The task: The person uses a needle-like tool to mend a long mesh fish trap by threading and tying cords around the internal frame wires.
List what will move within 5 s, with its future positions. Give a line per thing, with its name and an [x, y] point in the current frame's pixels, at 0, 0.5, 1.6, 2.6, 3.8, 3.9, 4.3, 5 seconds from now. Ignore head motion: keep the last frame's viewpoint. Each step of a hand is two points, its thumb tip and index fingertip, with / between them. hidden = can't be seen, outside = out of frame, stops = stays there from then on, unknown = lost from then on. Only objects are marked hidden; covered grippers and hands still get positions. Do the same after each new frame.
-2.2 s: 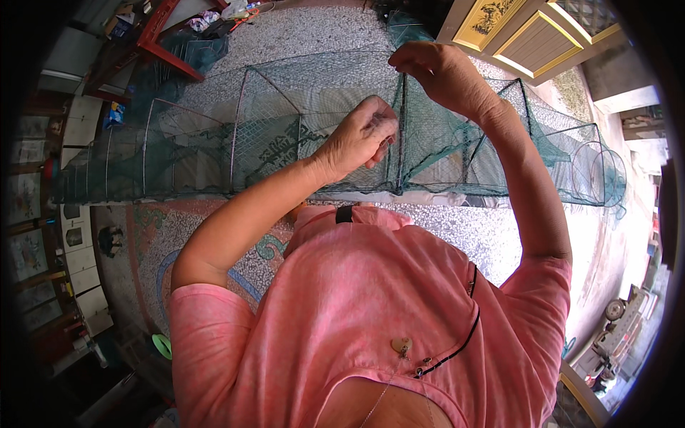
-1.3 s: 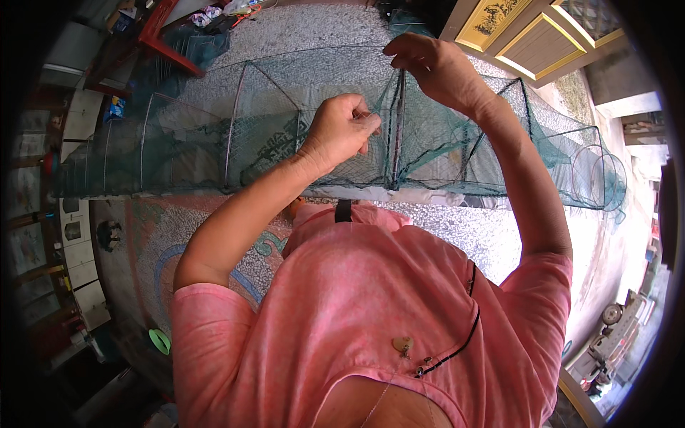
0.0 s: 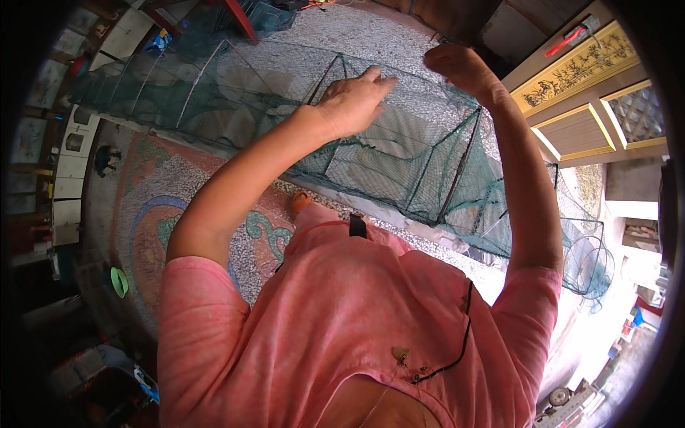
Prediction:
long green mesh fish trap: [369, 144] [373, 146] [354, 159] [438, 187] [443, 171] [433, 171] [389, 132] [437, 149]
dark netting needle: hidden hidden hidden [505, 199] [579, 151] hidden hidden hidden
left hand: [377, 108]/[388, 88] [366, 118]/[390, 87] [344, 141]/[337, 98] [424, 200]/[450, 163] [438, 150]/[443, 142] [430, 157]/[438, 143] [426, 180]/[432, 144] [415, 155]/[416, 150]
right hand: [423, 64]/[421, 60] [420, 87]/[408, 80] [357, 121]/[339, 100] [525, 194]/[527, 187] [609, 138]/[599, 127] [600, 129]/[590, 117] [450, 206]/[448, 195] [445, 204]/[438, 191]

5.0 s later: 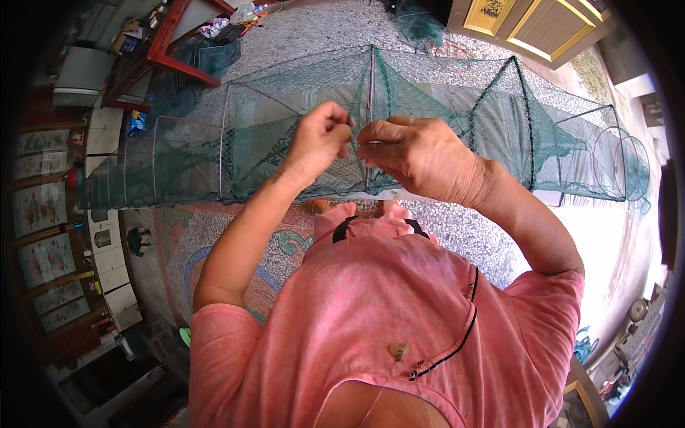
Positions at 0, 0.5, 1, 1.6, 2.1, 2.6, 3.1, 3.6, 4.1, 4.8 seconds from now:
long green mesh fish trap: [359, 112] [371, 117] [373, 139] [304, 139] [310, 131] [311, 131] [296, 139] [302, 135] [296, 137] [272, 146]
dark netting needle: hidden [359, 144] [414, 95] [372, 93] [436, 76] [605, 74] [412, 122] [391, 121] hidden hidden
left hand: [349, 128]/[348, 122] [363, 120]/[366, 116] [379, 122]/[371, 118] [383, 125]/[375, 118] [391, 123]/[371, 108] [390, 114]/[399, 85] [359, 155]/[362, 154] [371, 153]/[376, 149] [377, 143]/[361, 119] [353, 164]/[360, 158]
right hand: [388, 165]/[370, 156] [386, 161]/[377, 153] [433, 88]/[433, 91] [354, 96]/[356, 87] [302, 69]/[304, 59] unknown

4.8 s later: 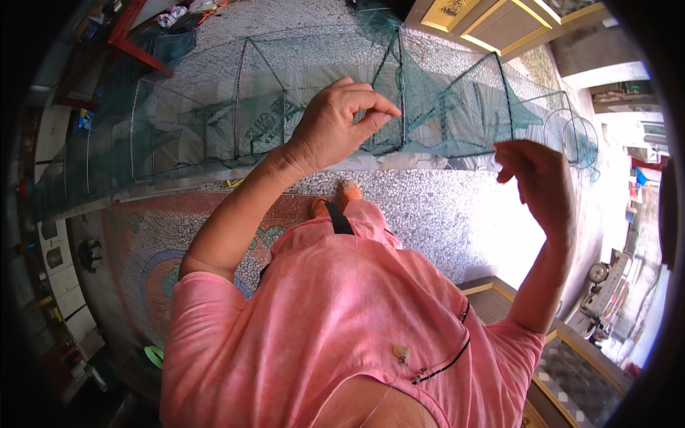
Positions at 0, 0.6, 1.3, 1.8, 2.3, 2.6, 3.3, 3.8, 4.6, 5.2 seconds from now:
long green mesh fish trap: [305, 96] [350, 89] [326, 92] [337, 97] [346, 98] [341, 99] [329, 101] [320, 106] [261, 122] [235, 135]
dark netting needle: hidden [422, 113] [352, 94] [620, 217] [431, 161] [425, 153] [492, 182] [574, 230] [515, 33] [275, 121]
left hand: [387, 116]/[395, 112] [376, 139]/[385, 139] [384, 144]/[382, 142] [407, 132]/[420, 108] [370, 148]/[379, 150] [377, 145]/[382, 150] [383, 149]/[384, 142] [389, 137]/[389, 109] [316, 183]/[312, 189] [224, 159]/[233, 158]
right hand: [511, 148]/[503, 143] [440, 120]/[436, 114] [367, 98]/[373, 91] unknown

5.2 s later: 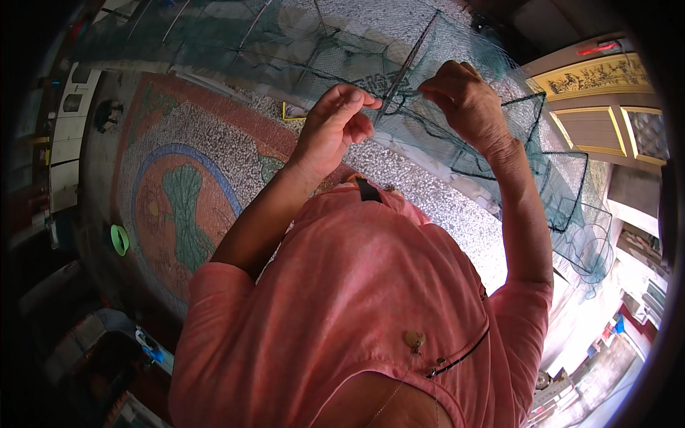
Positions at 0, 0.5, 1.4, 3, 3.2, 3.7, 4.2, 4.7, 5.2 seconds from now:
long green mesh fish trap: [380, 80] [364, 79] [404, 98] [344, 44] [315, 36] [346, 48] [322, 37] [346, 48] [344, 48]
dark netting needle: [417, 93] [389, 96] [537, 156] [392, 105] [384, 81] [471, 110] [593, 191] [422, 75] [430, 56]
left hand: [356, 94]/[363, 98] [344, 98]/[351, 106] [392, 113]/[404, 81] [385, 81]/[382, 81] [375, 59]/[376, 62] [386, 88]/[388, 78] [394, 80]/[402, 74] [393, 86]/[382, 74] [403, 81]/[399, 71]
right hand: [428, 94]/[426, 92] [385, 108]/[377, 89] [620, 119]/[604, 101] [395, 111]/[399, 109] [381, 83]/[388, 79] unknown

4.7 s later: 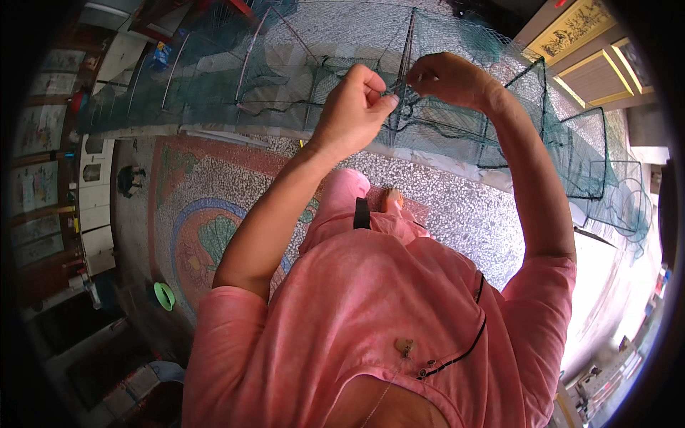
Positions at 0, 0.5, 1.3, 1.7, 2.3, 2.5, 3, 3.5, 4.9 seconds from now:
long green mesh fish trap: [337, 73] [335, 73] [390, 102] [389, 96] [383, 84] [379, 86] [410, 67] [387, 81] [398, 74]
dark netting needle: [420, 78] [420, 55] [448, 107] [424, 115] [403, 104] [378, 108] [293, 123] hidden [587, 80]
left hand: [394, 97]/[380, 88] [402, 89]/[396, 81] [395, 87]/[389, 86] [381, 108]/[376, 107] [377, 111]/[376, 106] [369, 98]/[368, 104] [359, 99]/[361, 78] [371, 77]/[378, 93] [395, 83]/[398, 88]
right hand: [419, 84]/[411, 79] [410, 79]/[410, 71] [434, 107]/[432, 102] [418, 116]/[415, 111] [410, 103]/[402, 87] [395, 126]/[398, 113] [319, 123]/[321, 109] [582, 52]/[568, 39] unknown

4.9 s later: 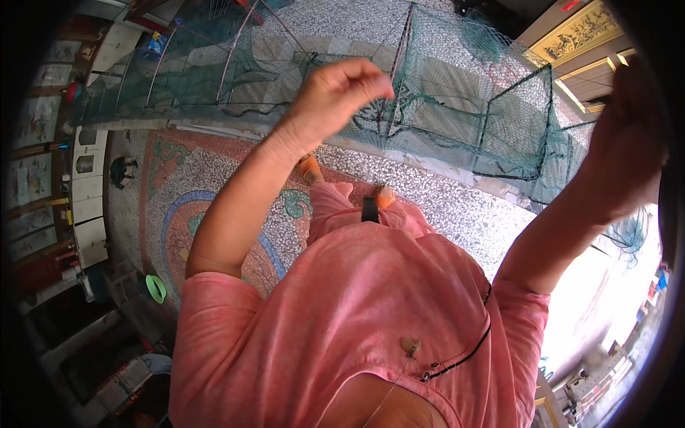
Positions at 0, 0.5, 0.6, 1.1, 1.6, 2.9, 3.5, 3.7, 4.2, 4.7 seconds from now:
long green mesh fish trap: [391, 75] [378, 86] [376, 88] [374, 88] [375, 89] [388, 99] [367, 86] [365, 87] [363, 88] [386, 101]
dark netting needle: [601, 100] [441, 96] [437, 93] hidden hidden hidden [433, 71] [431, 70] [391, 64] hidden
left hand: [386, 85]/[389, 90] [362, 60]/[368, 72] [364, 63]/[368, 76] [350, 55]/[356, 66] [374, 51]/[380, 60] [400, 71]/[404, 75] [368, 36]/[373, 48] [372, 43]/[374, 56] [351, 36]/[357, 46] [404, 77]/[406, 71]

